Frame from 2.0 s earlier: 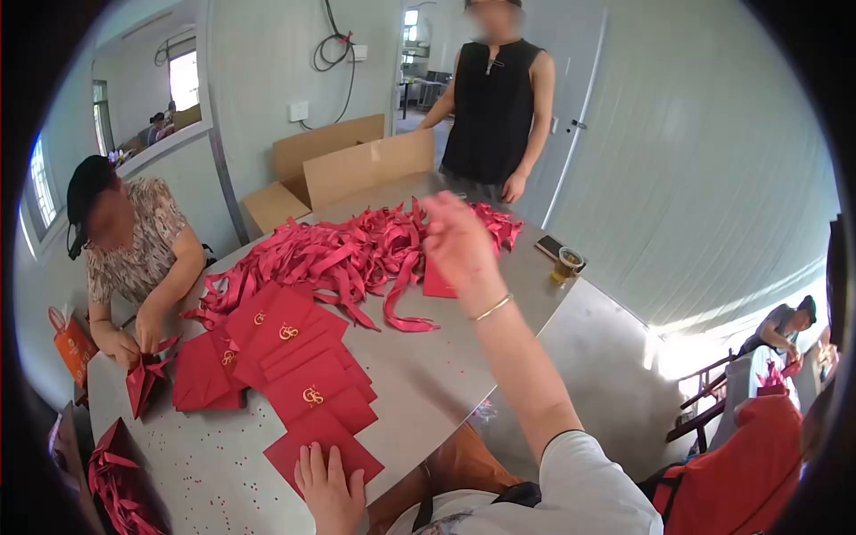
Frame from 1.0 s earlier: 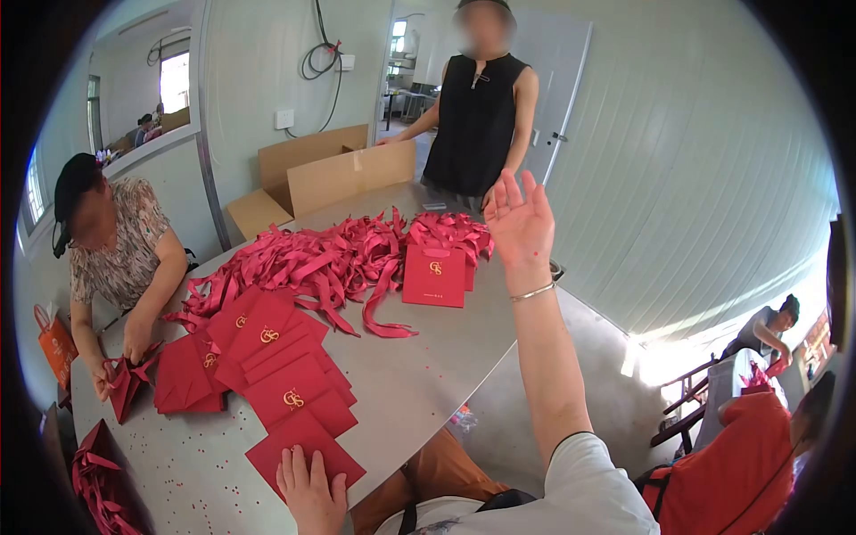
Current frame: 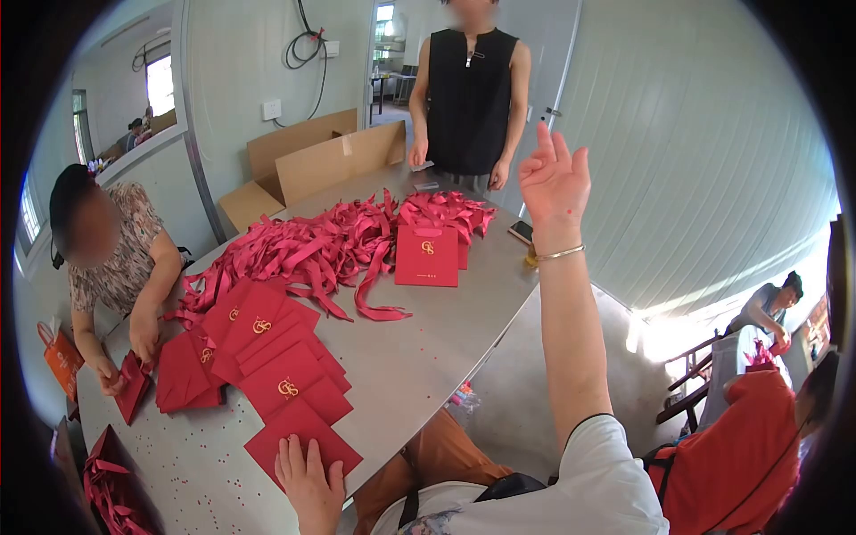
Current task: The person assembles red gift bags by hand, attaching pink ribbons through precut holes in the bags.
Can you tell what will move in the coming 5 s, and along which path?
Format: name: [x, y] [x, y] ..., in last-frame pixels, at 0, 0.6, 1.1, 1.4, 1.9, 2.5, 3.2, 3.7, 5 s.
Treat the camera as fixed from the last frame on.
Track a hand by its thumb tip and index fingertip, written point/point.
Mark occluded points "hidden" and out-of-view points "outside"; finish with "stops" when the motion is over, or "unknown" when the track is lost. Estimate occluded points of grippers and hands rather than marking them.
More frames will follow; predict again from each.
red gift bag with gold logo: [302, 447] [302, 447] [302, 447] [302, 447] [302, 447] [302, 447] [302, 447] [302, 447] [329, 432]
pink satin ribbon: [364, 309] [364, 309] [366, 295] [373, 292] [401, 341] [419, 351] [415, 342] [383, 362] [364, 362]
right hand: [583, 149]/[554, 134] [370, 307]/[368, 289] [376, 304]/[378, 304] [385, 292]/[384, 287] [402, 368]/[392, 353] [400, 379]/[395, 370] [393, 373]/[394, 369] [342, 402]/[341, 399] [322, 391]/[329, 393]

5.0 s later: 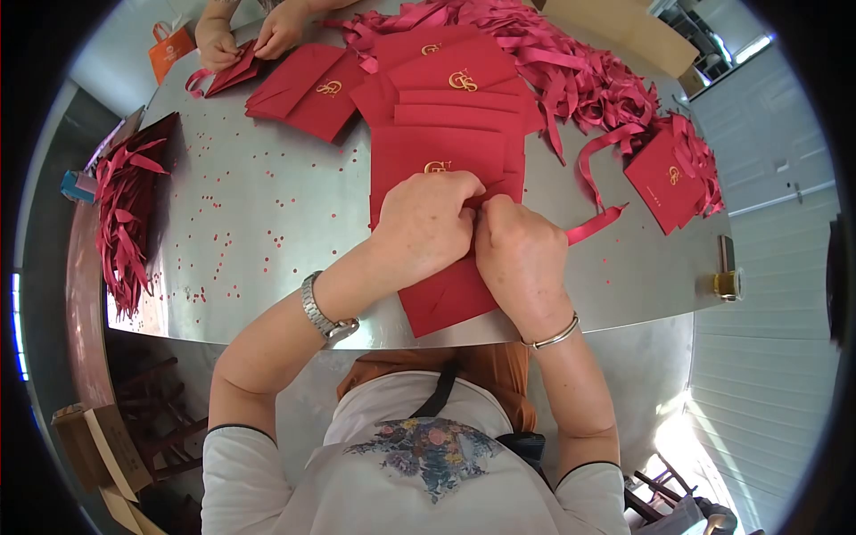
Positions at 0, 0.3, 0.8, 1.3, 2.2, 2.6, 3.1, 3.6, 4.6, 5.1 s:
red gift bag with gold logo: [448, 265] [449, 262] [445, 269] [445, 278] [441, 276] [444, 283] stops
pink satin ribbon: [578, 233] [578, 231] [566, 230] [565, 227] [571, 232] [465, 216] [477, 227] stops
left hand: [461, 212]/[467, 198] [451, 204]/[458, 189] [445, 210]/[451, 200] [446, 222]/[454, 209] [459, 209]/[463, 210] [376, 134]/[387, 121] [304, 374]/[306, 361] [210, 367]/[206, 351] [184, 389]/[188, 371] [378, 273]/[389, 233]
right hand: [490, 214]/[498, 226] [484, 201]/[498, 206] [480, 220]/[486, 218] [472, 217]/[479, 222] [463, 230]/[486, 211] [470, 238]/[488, 216] stops

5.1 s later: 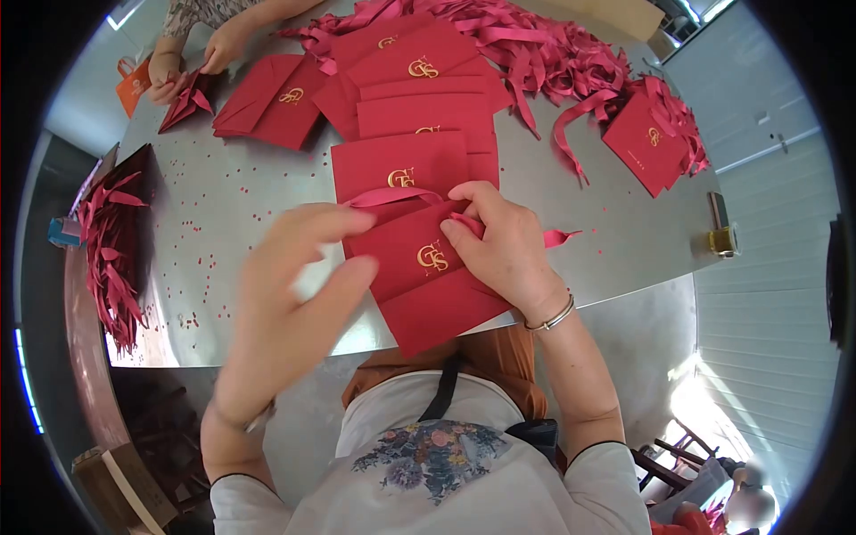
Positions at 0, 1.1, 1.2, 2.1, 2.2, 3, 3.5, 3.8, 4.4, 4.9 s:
red gift bag with gold logo: [431, 274] [435, 247] [433, 248] [409, 280] [407, 282] [416, 277] [413, 279] [411, 285] [408, 277] [408, 273]
pink satin ribbon: [455, 215] [506, 214] [504, 212] [452, 212] [450, 212] [457, 209] [432, 193] [431, 186] [417, 181] [388, 187]
left hand: [352, 272]/[357, 229] [374, 212]/[366, 204] [367, 215]/[361, 207] [374, 244]/[377, 233] [373, 244]/[376, 233] [379, 238]/[385, 221] [377, 238]/[381, 226] [374, 236]/[380, 226] stops
right hand: [451, 224]/[459, 201] [617, 358]/[615, 292] [614, 381]/[610, 290] [400, 254]/[416, 261] [399, 254]/[416, 266] [405, 249]/[425, 259] [404, 243]/[417, 258] [406, 237]/[424, 245] [405, 237]/[420, 247] [395, 237]/[412, 218]

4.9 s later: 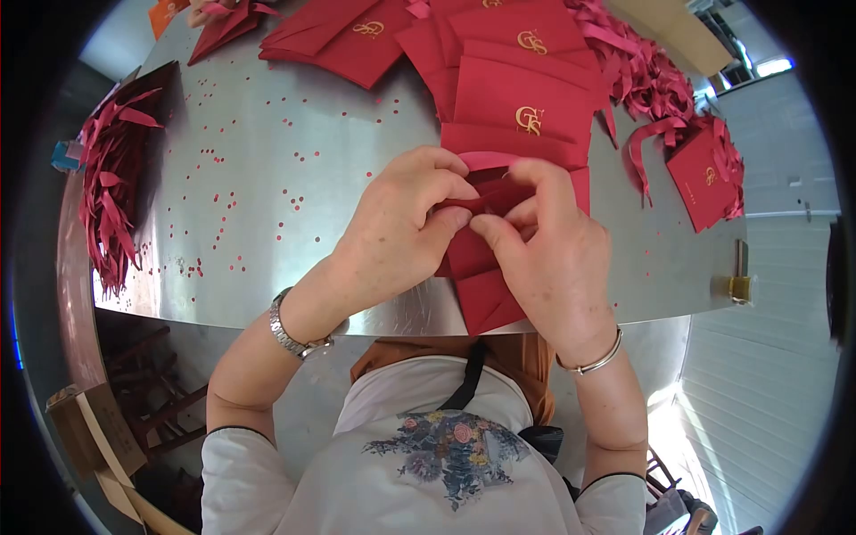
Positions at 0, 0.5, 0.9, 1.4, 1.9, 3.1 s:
red gift bag with gold logo: [487, 259] [489, 273] [493, 276] [511, 281] [503, 283] [502, 281]
pink satin ribbon: [492, 159] [526, 179] [534, 178] [528, 256] [507, 229] [512, 229]
left hand: [454, 213]/[462, 196] [472, 206]/[481, 208] [473, 203]/[476, 198] [414, 137]/[418, 137] [408, 90]/[410, 85] [503, 167]/[503, 166]
right hand: [487, 218]/[511, 202] [473, 242]/[504, 219] [473, 251]/[512, 230] [532, 288]/[567, 259] [502, 308]/[531, 287] [504, 307]/[531, 284]

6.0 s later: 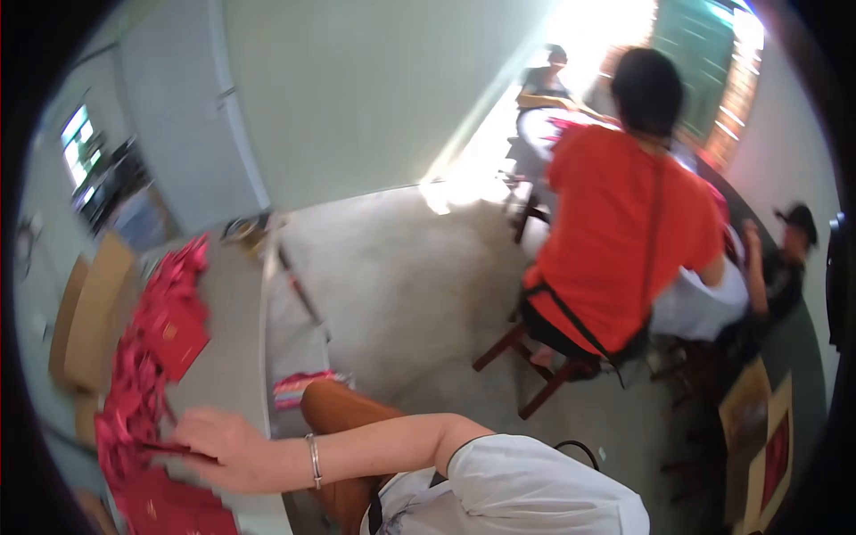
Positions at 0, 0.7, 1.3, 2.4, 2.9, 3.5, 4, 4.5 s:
red gift bag with gold logo: [181, 452] [219, 511] [219, 509] [230, 523] [239, 527] [242, 533] [244, 534] [256, 534]
pink satin ribbon: hidden [177, 500] [175, 495] [177, 523] stops
pink satin ribbon: [171, 419] [171, 419] [165, 422] [185, 457] [183, 461] stops
left hand: outside/[210, 530] outside [173, 510]/[159, 504] [195, 517]/[188, 507] [198, 522]/[195, 516] [205, 531]/[201, 525] [208, 534]/[202, 526] [212, 533]/[204, 525]
right hand: [189, 462]/[169, 443] [206, 466]/[194, 463] [191, 460]/[187, 457] [196, 501]/[197, 500] [202, 510]/[202, 507] [203, 518]/[206, 515] stops

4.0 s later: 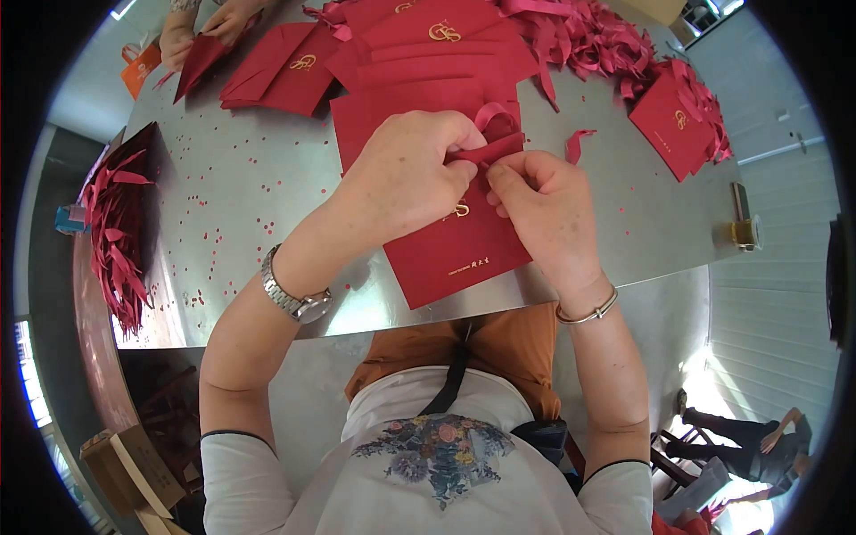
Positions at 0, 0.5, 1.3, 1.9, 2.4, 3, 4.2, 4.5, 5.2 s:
red gift bag with gold logo: [455, 225] [456, 243] [448, 242] [451, 242] [455, 233] [446, 233] [410, 256] [398, 257] [413, 251]
pink satin ribbon: [575, 147] [569, 146] [573, 151] [503, 189] [537, 198] [548, 212] [433, 179] [420, 174] [415, 181]
left hand: [458, 167]/[468, 152] [458, 171]/[468, 155] [461, 164]/[471, 160] [383, 141]/[394, 121] [389, 195]/[381, 185] [386, 185]/[380, 175] [368, 211]/[372, 203] [365, 210]/[368, 200] [358, 208]/[366, 202]
right hand: [496, 170]/[493, 177] [486, 165]/[494, 168] [473, 189]/[497, 164] [476, 197]/[501, 164] [567, 220]/[572, 185] [652, 390]/[656, 303] [396, 214]/[407, 222] [394, 221]/[399, 225] [383, 215]/[391, 217]

